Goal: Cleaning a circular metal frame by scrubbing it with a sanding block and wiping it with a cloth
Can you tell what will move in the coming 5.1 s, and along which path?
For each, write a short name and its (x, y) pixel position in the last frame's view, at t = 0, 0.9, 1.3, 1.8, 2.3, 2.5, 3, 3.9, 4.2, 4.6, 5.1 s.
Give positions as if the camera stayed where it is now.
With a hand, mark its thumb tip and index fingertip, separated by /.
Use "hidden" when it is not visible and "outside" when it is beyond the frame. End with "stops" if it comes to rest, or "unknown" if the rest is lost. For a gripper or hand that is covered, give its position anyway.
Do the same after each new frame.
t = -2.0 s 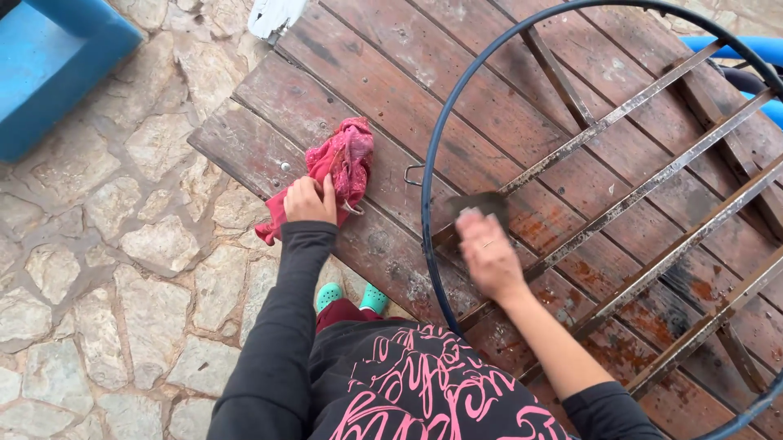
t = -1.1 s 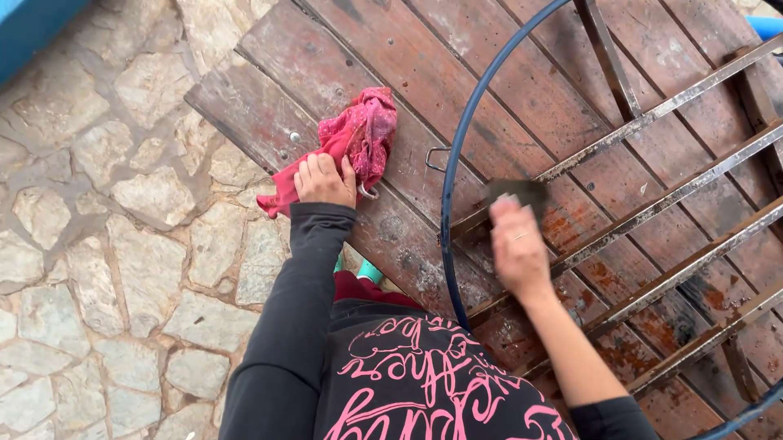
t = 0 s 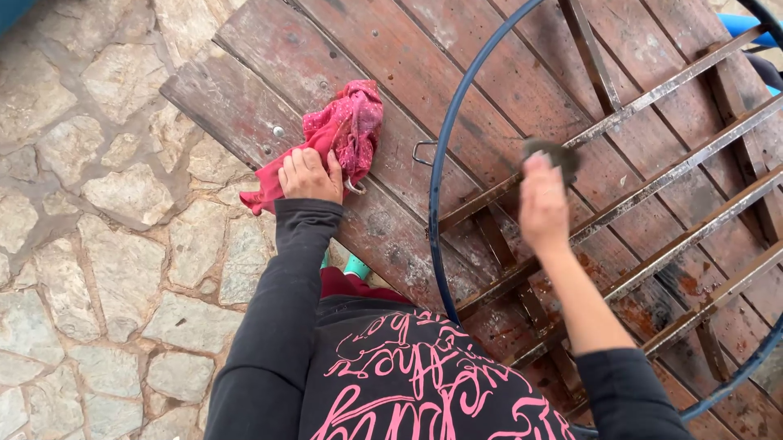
black sandpaper sheet: (551, 163) (470, 218) (545, 172) (615, 137) (605, 129) (625, 119) (617, 127) (568, 158) (600, 147) (617, 128) (624, 127)
right hand: (515, 194)/(515, 169) (448, 259)/(441, 228) (508, 203)/(510, 179) (586, 151)/(588, 134) (576, 144)/(577, 125) (599, 127)/(601, 110) (584, 148)/(587, 125) (549, 175)/(549, 150) (577, 158)/(581, 138) (594, 129)/(605, 116) (604, 114)/(612, 109)

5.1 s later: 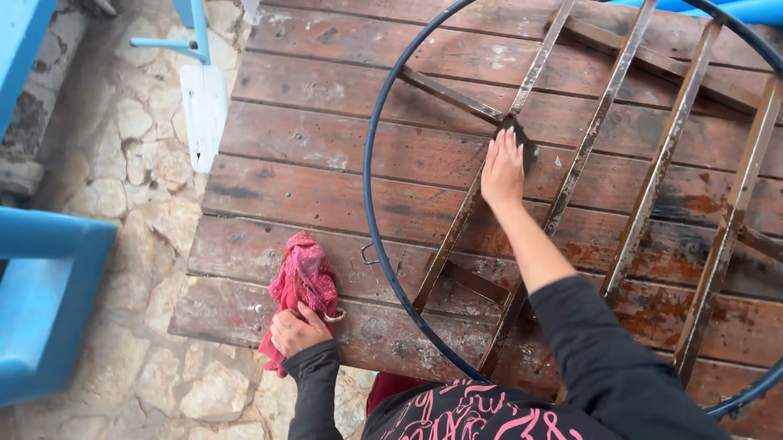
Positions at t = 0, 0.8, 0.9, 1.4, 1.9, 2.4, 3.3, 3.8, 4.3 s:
pink cloth: (301, 288) (301, 288) (300, 288) (298, 294) (302, 260) (307, 257) (306, 258) (343, 315) (453, 246)
black sandpaper sheet: (516, 143) (468, 248) (474, 231) (461, 241) (483, 171) (515, 102) (513, 133) (542, 232) (625, 296)
left hand: (299, 303)/(295, 316) (298, 304)/(295, 315) (298, 306)/(295, 317) (285, 321)/(257, 308) (329, 280)/(313, 251) (330, 279)/(320, 254) (333, 281)/(320, 251) (349, 327)/(349, 303) (458, 251)/(479, 235)
right hand: (491, 147)/(499, 134) (440, 263)/(446, 239) (447, 244)/(452, 221) (434, 248)/(442, 226) (456, 173)/(472, 161) (495, 108)/(512, 101) (530, 118)/(529, 118) (590, 231)/(569, 221) (681, 306)/(648, 287)

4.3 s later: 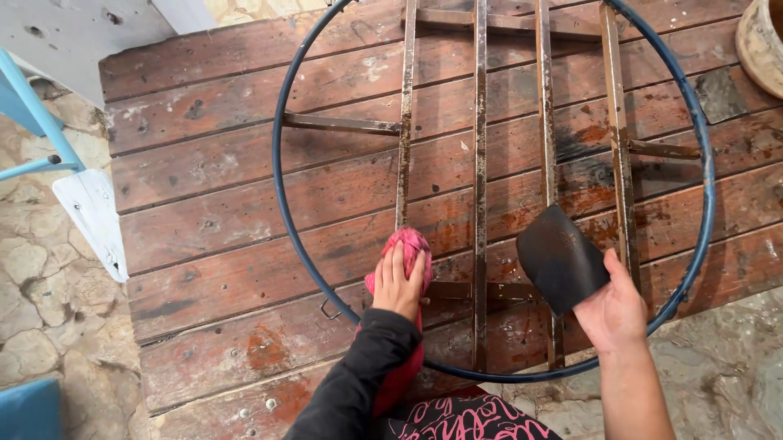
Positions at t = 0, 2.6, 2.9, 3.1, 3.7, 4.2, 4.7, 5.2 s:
pink cloth: (401, 271) outside outside outside (410, 383) (406, 276) (398, 244) (403, 97)
black sandpaper sheet: (562, 259) hidden hidden outside (718, 376) (660, 280) (601, 256) (633, 313)
left hand: (409, 274)/(421, 251) outside outside outside (411, 427)/outside (400, 277)/(399, 254) (402, 239)/(395, 209) (409, 93)/(400, 56)

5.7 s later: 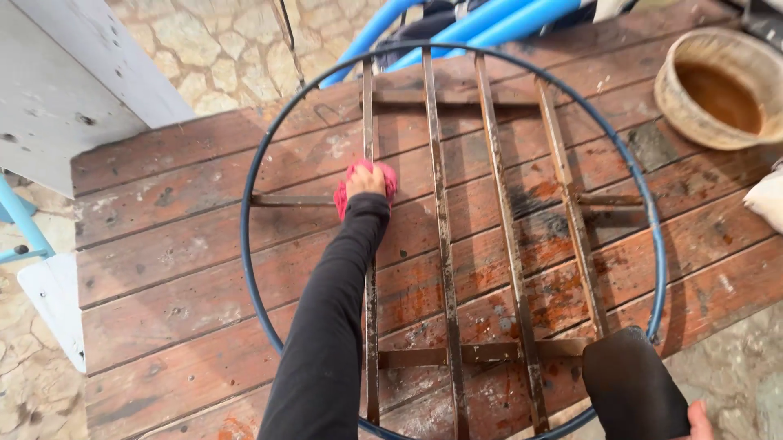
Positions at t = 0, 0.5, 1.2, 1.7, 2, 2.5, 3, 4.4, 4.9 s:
pink cloth: (368, 183) (364, 302) (479, 408) (658, 386) (659, 337) (655, 275) (641, 327) hidden hidden
black sandpaper sheet: (634, 385) (646, 405) (723, 430) outside outside outside hidden hidden (772, 47)
left hand: (377, 169)/(375, 173) (374, 294)/(371, 290) (474, 390)/(478, 386) (665, 381)/(643, 361) (665, 333)/(648, 322) (668, 277)/(649, 280) (648, 316)/(634, 307) unknown
right hand: (774, 411)/(713, 399) (745, 422)/(678, 412) outside/(763, 421) outside outside outside (725, 84)/(720, 81) (682, 95)/(673, 98) outside

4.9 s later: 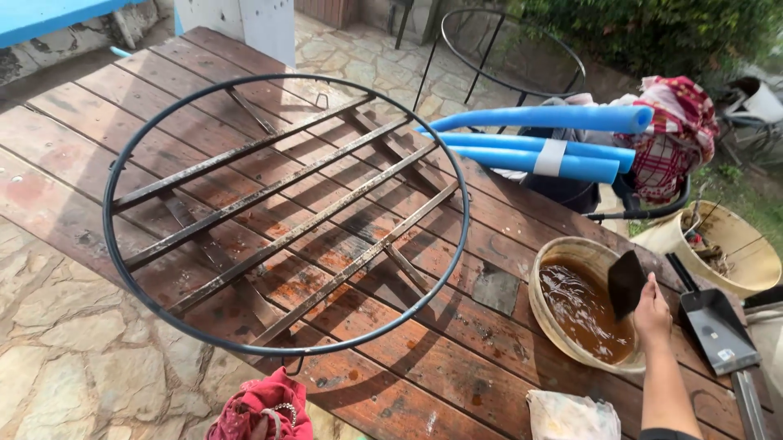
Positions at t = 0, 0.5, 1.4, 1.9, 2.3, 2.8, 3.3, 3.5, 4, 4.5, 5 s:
pink cloth: hidden outside outside outside outside (109, 160) (158, 183) (136, 210) (79, 273) (21, 156) (47, 129)
black sandpaper sheet: (626, 284) (574, 303) (249, 150) (211, 127) (197, 132) (178, 176) (174, 265) (183, 231) (188, 195) (216, 164) (187, 153)
circular metal frame: (297, 208) (297, 208) (297, 208) (297, 208) (297, 208) (304, 194) (325, 225) (324, 233) (329, 257) (338, 249) (338, 249)
right hand: (652, 280)/(651, 275) (616, 318)/(589, 284) (265, 137)/(260, 140) (209, 112)/(229, 124) (197, 119)/(216, 127) (178, 172)/(197, 175) (175, 271)/(195, 268) (185, 225)/(215, 228) (191, 190)/(202, 198) (196, 161)/(223, 158) (169, 165)/(184, 148)

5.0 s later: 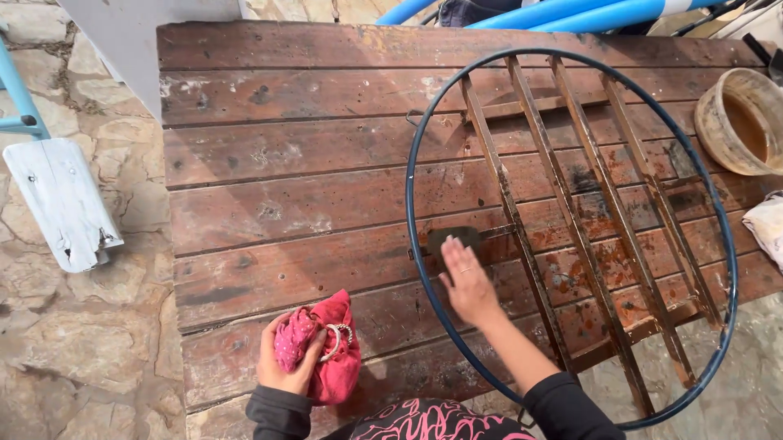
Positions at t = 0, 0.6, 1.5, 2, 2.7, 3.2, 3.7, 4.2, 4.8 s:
pink cloth: (322, 347) (355, 349) (361, 359) (362, 361) (371, 358) (383, 355) (380, 358) (383, 360) (364, 368)
black sandpaper sheet: (453, 247) (458, 241) (445, 246) (474, 236) (489, 236) (476, 238) (481, 241) (493, 233) (467, 231)
left hand: (324, 336)/(290, 316) (357, 339)/(324, 322) (364, 349)/(328, 330) (366, 353)/(328, 331) (375, 350)/(338, 327) (389, 349)/(351, 322) (388, 352)/(351, 325) (389, 353)/(351, 325) (372, 363)/(330, 339)
right hand: (445, 271)/(442, 244) (446, 260)/(444, 236) (431, 269)/(427, 245) (460, 246)/(459, 229) (472, 252)/(476, 226) (464, 254)/(463, 234) (460, 257)/(464, 238) (477, 243)/(473, 230) (453, 217)/(476, 224)

